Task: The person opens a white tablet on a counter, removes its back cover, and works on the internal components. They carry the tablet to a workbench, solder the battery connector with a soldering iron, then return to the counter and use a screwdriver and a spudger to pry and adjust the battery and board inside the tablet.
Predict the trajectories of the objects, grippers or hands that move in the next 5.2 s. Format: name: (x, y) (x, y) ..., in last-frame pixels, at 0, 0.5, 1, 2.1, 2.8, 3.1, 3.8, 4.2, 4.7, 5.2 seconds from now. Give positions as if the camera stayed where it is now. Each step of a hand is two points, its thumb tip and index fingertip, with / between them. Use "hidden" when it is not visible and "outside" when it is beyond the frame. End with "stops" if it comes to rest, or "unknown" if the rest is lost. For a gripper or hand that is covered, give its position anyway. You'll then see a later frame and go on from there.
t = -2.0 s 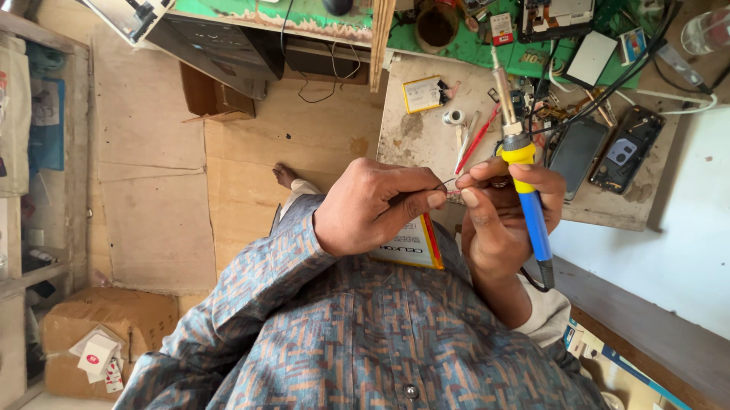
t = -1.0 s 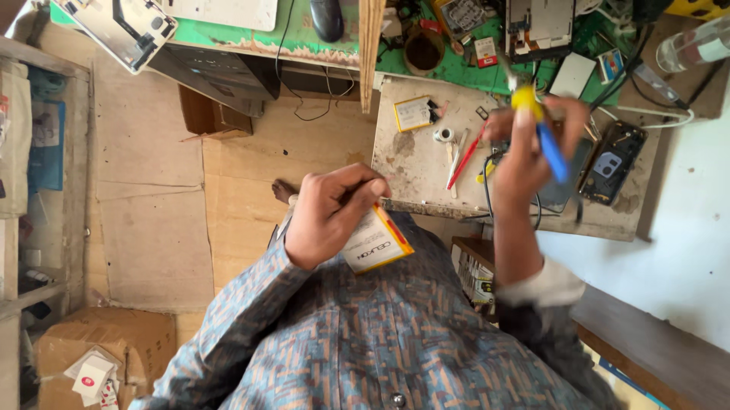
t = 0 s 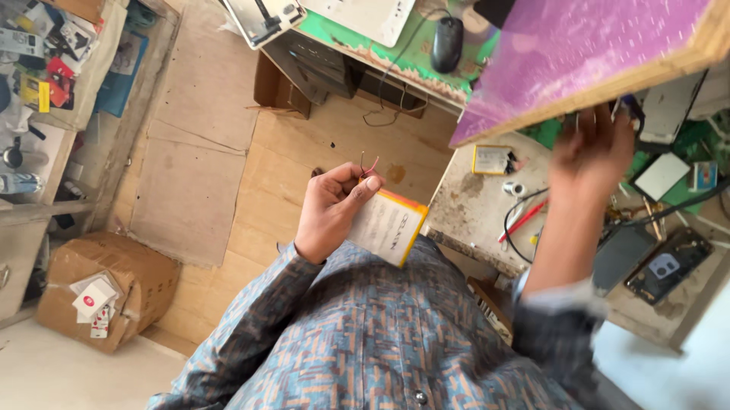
flat yellow-edged tablet battery: (387, 225) (398, 199) (302, 168) (285, 11) outside outside outside outside outside outside
opened white tablet: (262, 14) (262, 14) (262, 14) outside outside (88, 29) outside outside outside outside
left hand: (377, 182)/(380, 188) (376, 171)/(381, 170) (276, 152)/(286, 152) outside/(236, 6) (177, 2)/(199, 3) (71, 68)/(91, 64) outside outside outside outside
right hand: (628, 112)/(607, 96) (415, 216)/(403, 206) (315, 167)/(310, 161) (299, 29)/(301, 17) outside outside outside outside outside outside

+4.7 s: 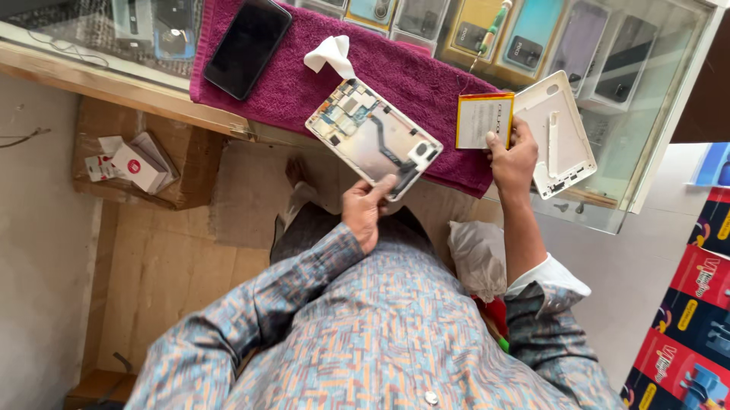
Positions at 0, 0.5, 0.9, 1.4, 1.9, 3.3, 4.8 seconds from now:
opened white tablet: (374, 138) (383, 129) (377, 125) (392, 124) (408, 118) (375, 91) (366, 92)
crumpled white tissue: (331, 55) (331, 55) (331, 55) (331, 55) (335, 58) outside outside
small green screwdriver: (492, 32) (492, 32) (492, 32) (492, 32) (492, 32) (502, 17) (427, 83)
left hand: (392, 181)/(390, 185) (393, 154)/(402, 160) (399, 175)/(409, 175) (402, 150)/(404, 146) (324, 76)/(324, 41) (324, 89)/(325, 65) (323, 88)/(320, 79)
right hand: (489, 133)/(501, 115) (481, 146)/(505, 134) (388, 126)/(419, 86) (404, 105)/(418, 110) (431, 85)/(428, 100) (490, 7)/outside (435, 86)/(439, 86)

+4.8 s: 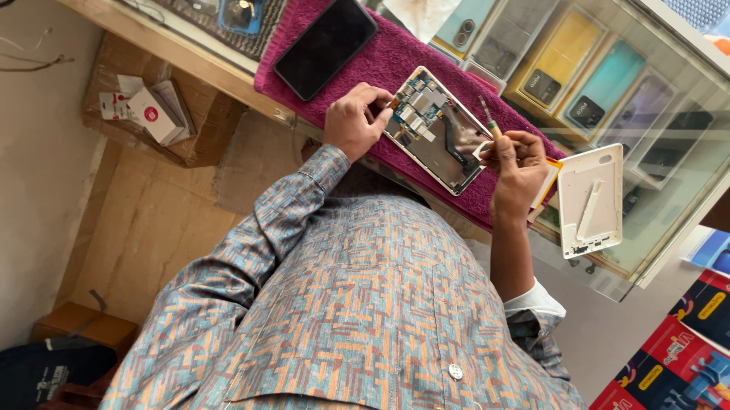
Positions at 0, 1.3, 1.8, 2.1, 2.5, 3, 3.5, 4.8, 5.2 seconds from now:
small green screwdriver: (494, 129) (514, 167) (503, 163) (484, 135) (489, 129) (515, 113) (548, 59) stops
left hand: (390, 109)/(391, 100) (399, 105)/(392, 105) (397, 108)/(391, 107) (387, 108)/(386, 106) (388, 105)/(387, 103) (393, 104)/(393, 102) (392, 100)/(394, 93) (410, 106)/(412, 86) (410, 106)/(410, 86)
right hand: (504, 137)/(505, 136) (497, 162)/(501, 157) (489, 157)/(489, 155) (489, 152)/(489, 148) (490, 154)/(493, 145) (502, 115)/(509, 104) (461, 115)/(460, 111) (445, 125)/(445, 117) (440, 139)/(451, 125)

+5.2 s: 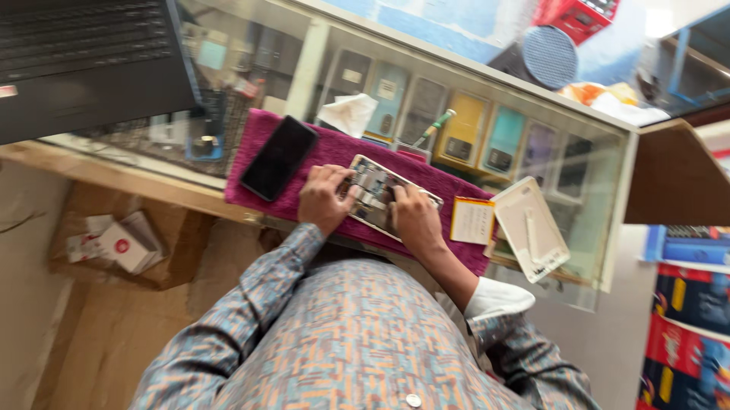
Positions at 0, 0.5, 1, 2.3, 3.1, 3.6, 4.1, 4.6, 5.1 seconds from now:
opened white tablet: (390, 199) (386, 198) (385, 199) (384, 199) (388, 199) (384, 199) (388, 203) (385, 174) (381, 199)
small green screwdriver: (435, 126) (435, 126) (435, 126) (435, 168) (420, 148) (430, 147) stops
left hand: (357, 186)/(354, 171) (356, 186)/(350, 171) (357, 185)/(352, 170) (337, 172)/(337, 162) (342, 182)/(342, 167) (360, 199)/(344, 172) (362, 193)/(350, 178) (369, 136)/(368, 115) (366, 166)/(375, 155)
right hand: (390, 205)/(396, 193) (394, 200)/(399, 185) (407, 201)/(412, 181) (450, 161)/(462, 147) (422, 153)/(424, 127) (380, 223)/(405, 174) (384, 221)/(404, 182) (408, 168)/(401, 164) (426, 190)/(416, 181)

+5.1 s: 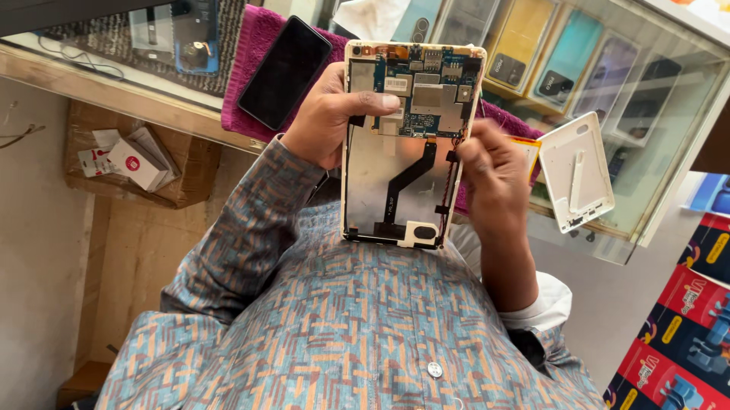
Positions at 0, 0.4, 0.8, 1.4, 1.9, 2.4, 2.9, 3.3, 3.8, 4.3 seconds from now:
opened white tablet: (408, 145) (414, 154) (408, 158) (416, 176) (457, 204) (451, 221) (450, 221) (450, 211) (448, 200) (429, 191)
left hand: (391, 100)/(405, 83) (411, 129)/(420, 111) (405, 132)/(407, 123) (409, 129)/(419, 116) (466, 176)/(478, 156) (456, 223)/(470, 190) (453, 230)/(463, 195) (441, 233)/(453, 191) (441, 230)/(467, 176) (417, 191)/(430, 168)
right hand: (468, 137)/(455, 121) (503, 97)/(510, 88) (492, 99)/(492, 86) (529, 183)/(530, 178) (556, 141)/(565, 136) (533, 159)/(549, 160) (547, 166)/(553, 158) (539, 150)/(540, 138) (535, 144)/(525, 139) (538, 121)/(538, 116)

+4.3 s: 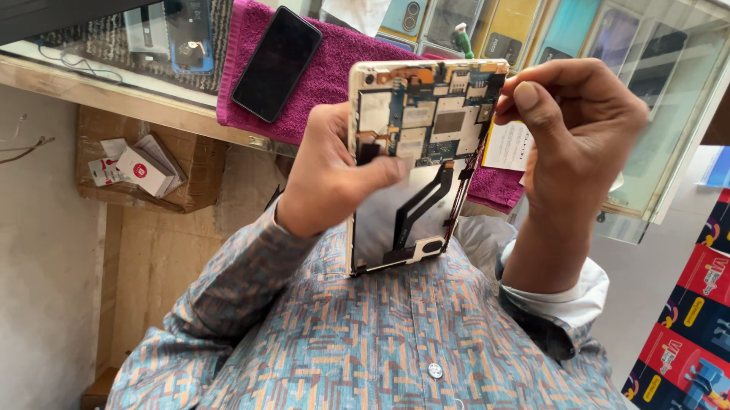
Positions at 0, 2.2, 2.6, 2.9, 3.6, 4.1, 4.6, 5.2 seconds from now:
opened white tablet: (419, 163) outside outside outside outside outside outside outside
left hand: (406, 163)/(417, 139) outside outside outside outside outside outside outside
right hand: (525, 81)/(526, 77) outside outside outside outside outside outside outside

